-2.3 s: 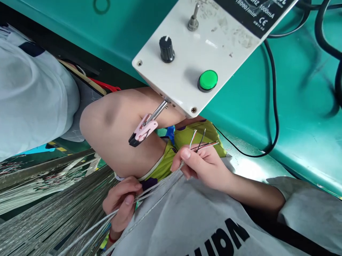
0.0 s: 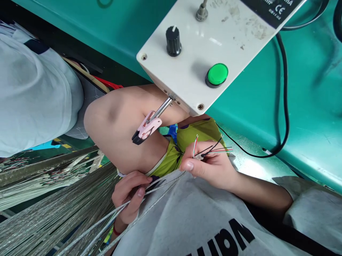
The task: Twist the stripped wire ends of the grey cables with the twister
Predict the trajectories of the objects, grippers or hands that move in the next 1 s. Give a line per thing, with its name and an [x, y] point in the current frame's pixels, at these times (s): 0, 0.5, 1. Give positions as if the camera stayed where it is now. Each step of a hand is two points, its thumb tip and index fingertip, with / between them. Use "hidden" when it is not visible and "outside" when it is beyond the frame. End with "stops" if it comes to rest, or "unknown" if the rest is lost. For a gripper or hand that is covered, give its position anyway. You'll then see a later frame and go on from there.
bunch of grey cables with stripped ends: [165, 185] [166, 186] [191, 190]
left hand: [146, 184]/[152, 183] [152, 186]/[156, 182] [171, 164]/[177, 162]
right hand: [174, 173]/[190, 174] [172, 172]/[200, 170] [216, 162]/[231, 178]

